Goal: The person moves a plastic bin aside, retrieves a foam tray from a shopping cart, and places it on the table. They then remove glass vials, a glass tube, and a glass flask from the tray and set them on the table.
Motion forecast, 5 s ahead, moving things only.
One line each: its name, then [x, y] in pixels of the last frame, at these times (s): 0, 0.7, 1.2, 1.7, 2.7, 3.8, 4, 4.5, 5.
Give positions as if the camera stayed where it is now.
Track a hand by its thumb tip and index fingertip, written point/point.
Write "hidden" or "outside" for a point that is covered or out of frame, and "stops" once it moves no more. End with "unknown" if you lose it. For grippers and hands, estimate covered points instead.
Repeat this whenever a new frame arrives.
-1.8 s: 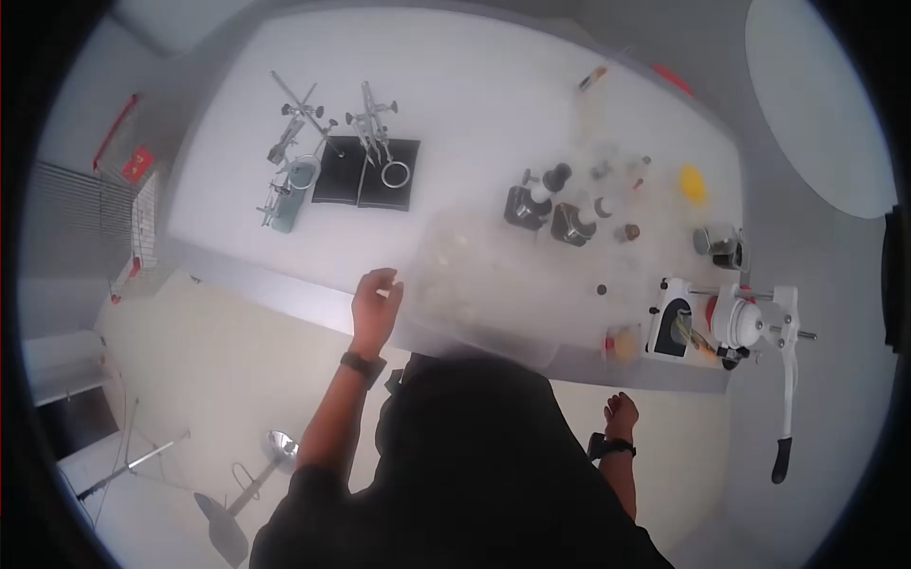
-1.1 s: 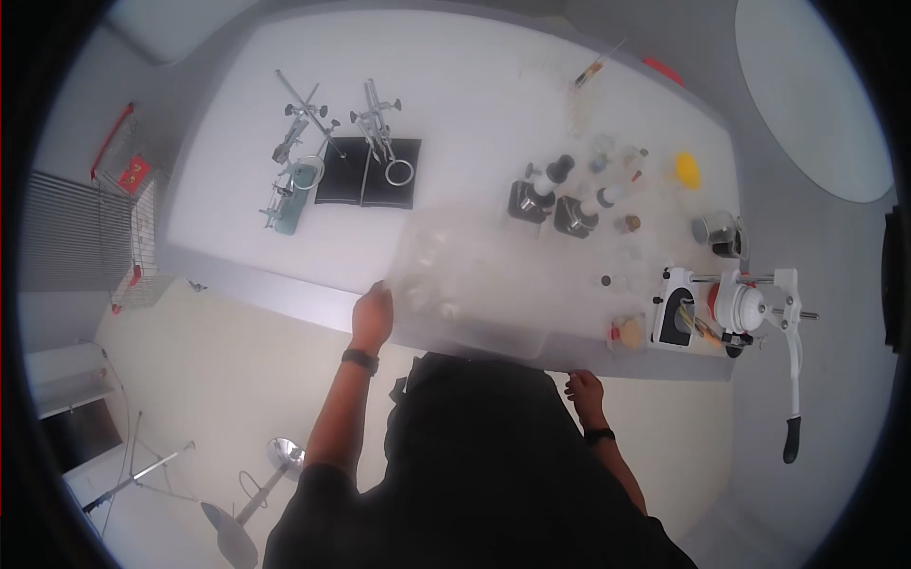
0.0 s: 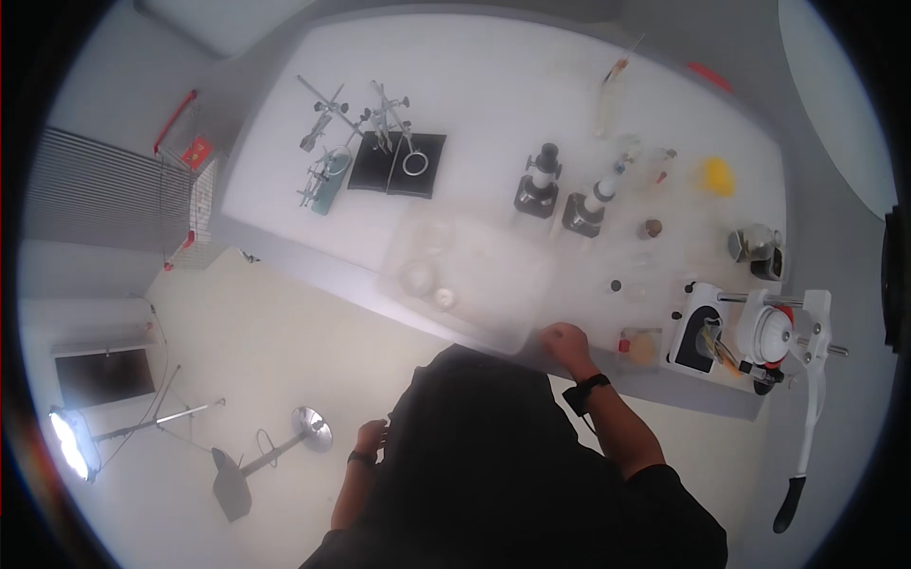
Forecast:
small clear glass jar: [446, 296] [446, 296] [439, 289] [434, 280] [460, 262] [583, 277] [582, 277] hidden hidden
clear glass flask: [434, 238] [434, 238] [434, 238] [434, 238] [434, 238] [434, 238] [434, 238] [434, 238] [403, 236]
left hand: [388, 422]/[389, 420] [370, 304]/[369, 290] [392, 268]/[388, 241] [383, 272]/[382, 253] [381, 287]/[381, 267] [374, 296]/[377, 278] [375, 295]/[378, 277] [367, 292]/[370, 281] [340, 325]/[344, 318]
right hand: [545, 332]/[544, 335] [546, 315]/[548, 309] [448, 311]/[438, 286] [442, 301]/[434, 284] [454, 290]/[462, 266] [559, 285]/[585, 274] [558, 287]/[586, 272] [526, 286]/[542, 270] [417, 263]/[418, 236]

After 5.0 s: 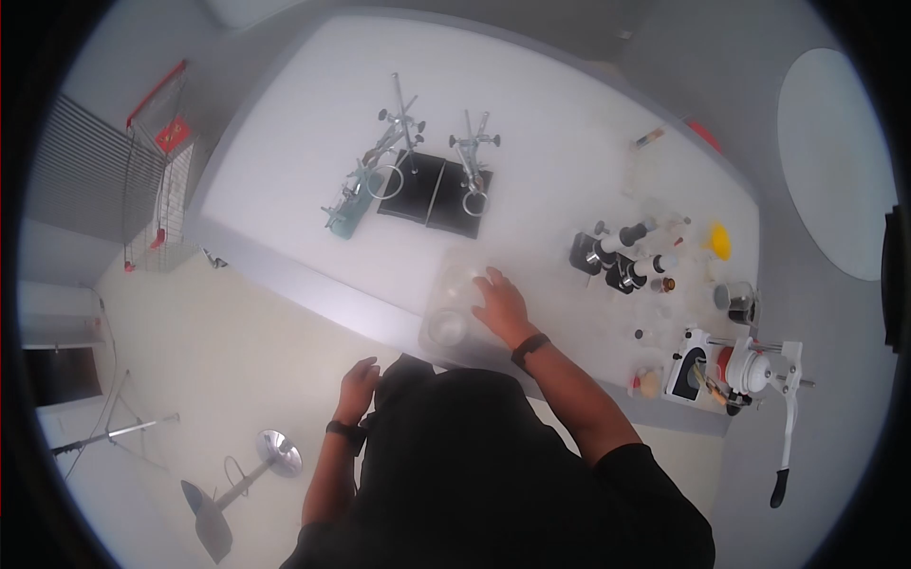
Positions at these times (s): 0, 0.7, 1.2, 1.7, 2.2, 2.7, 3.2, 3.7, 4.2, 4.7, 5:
clear glass flask: [468, 282] [485, 290] [491, 292] [533, 314] [613, 373] [609, 363] [602, 357] hidden hidden hidden hidden
left hand: [377, 369]/[375, 360] [367, 370]/[369, 361] [368, 383]/[371, 379] [367, 402]/[366, 401] [372, 349]/[373, 348] [363, 382]/[365, 381] [373, 387]/[373, 384] [367, 394]/[373, 396] [371, 408]/[372, 408] stops
right hand: [476, 309]/[478, 281] [482, 312]/[495, 287] [480, 311]/[496, 284] [517, 338]/[543, 308] [597, 375]/[625, 367] [595, 364]/[623, 359] [595, 357]/[605, 344] [456, 344]/[436, 329] [454, 339]/[439, 316] stops

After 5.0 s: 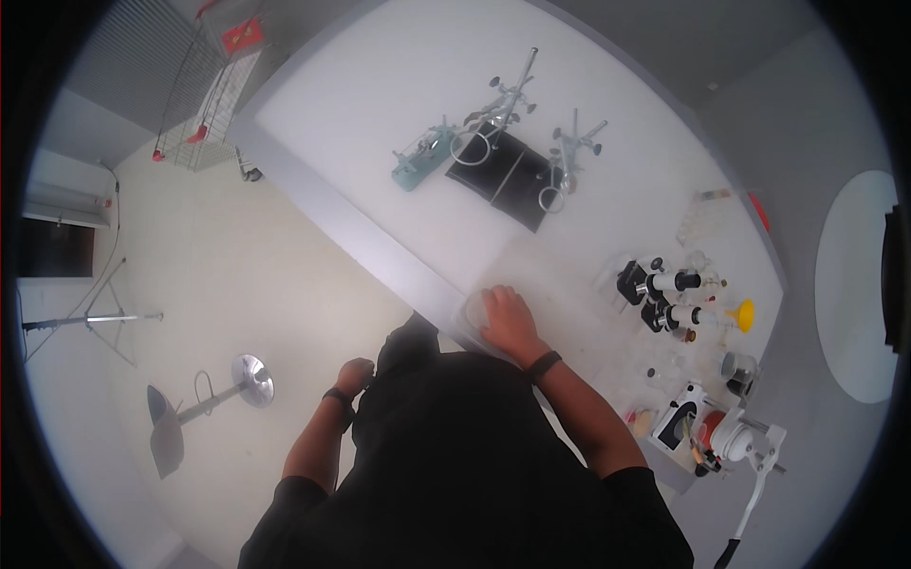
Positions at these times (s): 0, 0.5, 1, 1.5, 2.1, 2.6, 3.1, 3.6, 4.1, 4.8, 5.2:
translucent plastic bin: [532, 313] [532, 313] [532, 313] [526, 317] [504, 309] [508, 305] [515, 296] [508, 296] [516, 296] [504, 290] [505, 289]
clear glass beaker: [481, 306] [544, 317] [616, 384] [601, 382] [601, 328] hidden hidden hidden hidden hidden hidden
clear glass beaker: hidden [482, 310] [482, 310] [482, 310] [482, 310] [482, 310] [451, 275] [450, 265] [491, 278] [591, 376] [598, 368]
left hand: [376, 370]/[372, 373] [377, 353]/[378, 354] [433, 295]/[435, 293] [456, 310]/[458, 304] [428, 303]/[430, 299] [431, 290]/[432, 293] [439, 265]/[433, 271] [439, 255]/[433, 260] [434, 259]/[432, 260] [423, 263]/[424, 267] [424, 275]/[424, 264]
right hand: [485, 324]/[487, 301] [532, 332]/[550, 304] [608, 388]/[637, 378] [596, 387]/[622, 380] [592, 336]/[613, 330] [601, 339]/[616, 328] [459, 299]/[458, 269] [454, 282]/[456, 258] [498, 292]/[506, 273] [583, 380]/[596, 371] [586, 375]/[603, 364]

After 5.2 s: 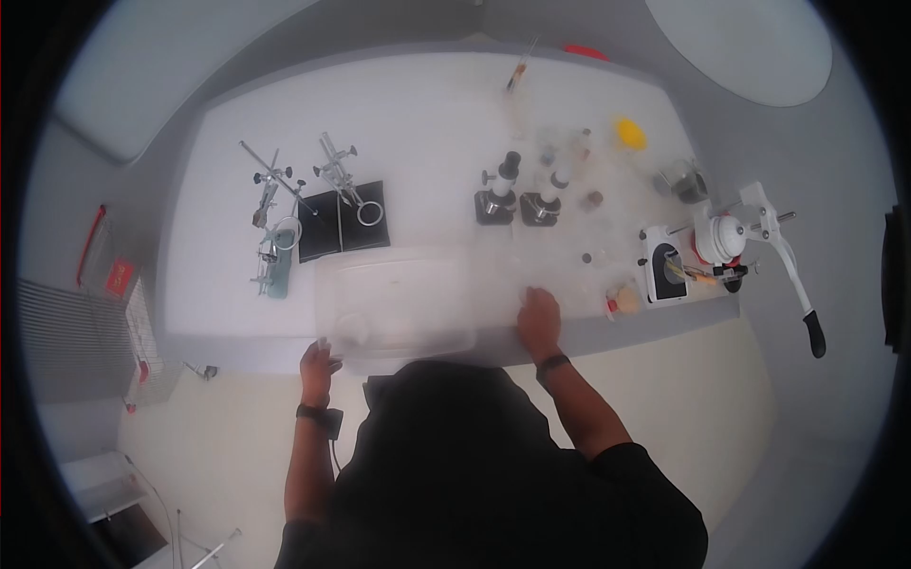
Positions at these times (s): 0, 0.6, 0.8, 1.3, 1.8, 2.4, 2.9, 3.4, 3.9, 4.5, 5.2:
translucent plastic bin: [394, 304] [386, 305] [386, 305] [398, 302] [394, 309] [384, 307] [376, 306] stops
large clear glass beaker: [352, 329] [352, 329] [348, 328] [346, 327] [438, 306] [481, 303] [487, 299] [497, 295] hidden hidden hidden
left hand: [327, 345]/[327, 337] [324, 357]/[325, 347] [319, 364]/[322, 353] [319, 345]/[318, 338] [318, 341]/[323, 333] [306, 342]/[308, 338] [306, 361]/[311, 358] [324, 403]/[325, 405] [340, 432]/[343, 429] [355, 500]/[351, 498] [304, 508]/[310, 509]
right hand: [524, 309]/[529, 289] [399, 332]/[386, 299] [362, 341]/[340, 314] [356, 338]/[330, 312] [423, 332]/[447, 282] [472, 323]/[499, 285] [477, 317]/[504, 282] [488, 316]/[503, 294] [444, 327]/[442, 323] [335, 407]/[337, 405] [279, 459]/[282, 450]

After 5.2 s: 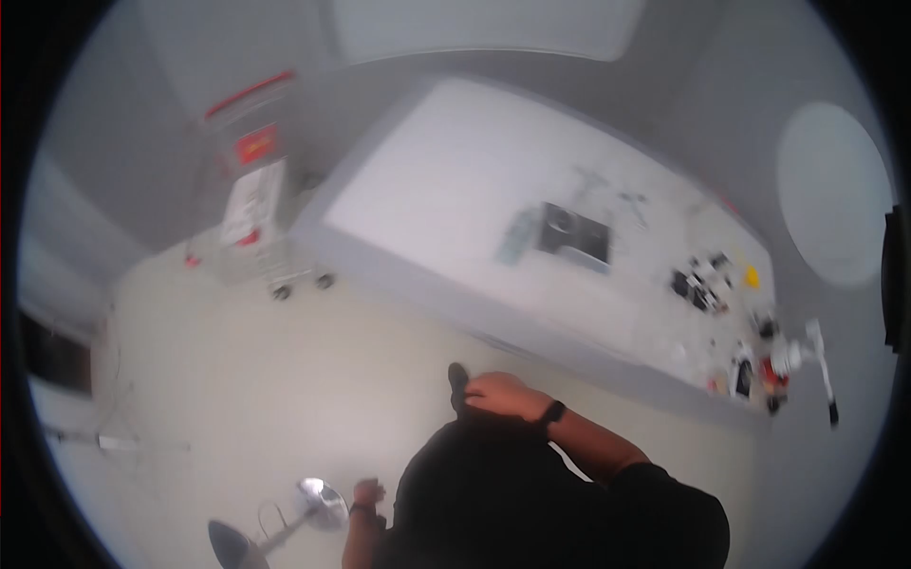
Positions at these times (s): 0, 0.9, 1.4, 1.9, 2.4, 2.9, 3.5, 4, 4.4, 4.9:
white foam tray: [256, 203] [256, 203] [256, 203] [256, 203] [256, 203] [256, 203] [253, 201] [255, 201] [245, 184] [223, 153]
left hand: [380, 474]/[383, 477] [316, 443]/[321, 445] [215, 351]/[225, 354] [193, 227]/[201, 227] [208, 229]/[213, 234] [229, 232]/[234, 236] [239, 223]/[244, 231] [243, 225]/[250, 231] [233, 211]/[240, 217] [210, 185]/[218, 190]
right hand: [470, 402]/[472, 395] [302, 288]/[305, 286] [244, 270]/[250, 268] [223, 232]/[228, 231] [229, 160]/[234, 159] [256, 159]/[260, 154] [267, 170]/[267, 163] [265, 171]/[268, 165] [258, 153]/[261, 147] [237, 120]/[241, 112]

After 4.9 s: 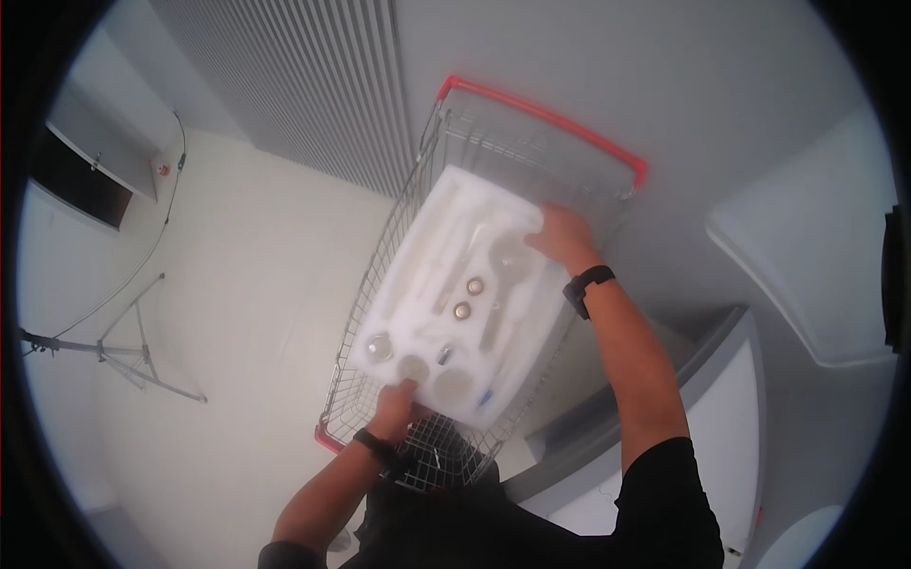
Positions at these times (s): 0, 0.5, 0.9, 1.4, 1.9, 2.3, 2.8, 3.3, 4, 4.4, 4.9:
white foam tray: [463, 296] [441, 331] [504, 393] [596, 518] [635, 548] [649, 544] [656, 543] [667, 546] stops
small glass vial: [446, 354] [446, 354] [446, 354] [446, 354] [446, 354] [446, 354] [446, 354] [671, 553] [722, 556] [694, 535] [691, 534]
left hand: [414, 382]/[423, 381] [351, 422]/[364, 414] [380, 438]/[390, 426] [526, 524]/[517, 512] [625, 526]/[610, 518] [653, 512]/[641, 502] [653, 514]/[639, 504] [633, 525]/[633, 509] stops
right hand: [530, 241]/[542, 216] [554, 294]/[577, 262] [617, 407]/[638, 392] [644, 555]/[657, 552] outside outside outside [666, 557]/[675, 550] [718, 561]/[725, 556] [691, 537]/[697, 534] [687, 536]/[693, 534]

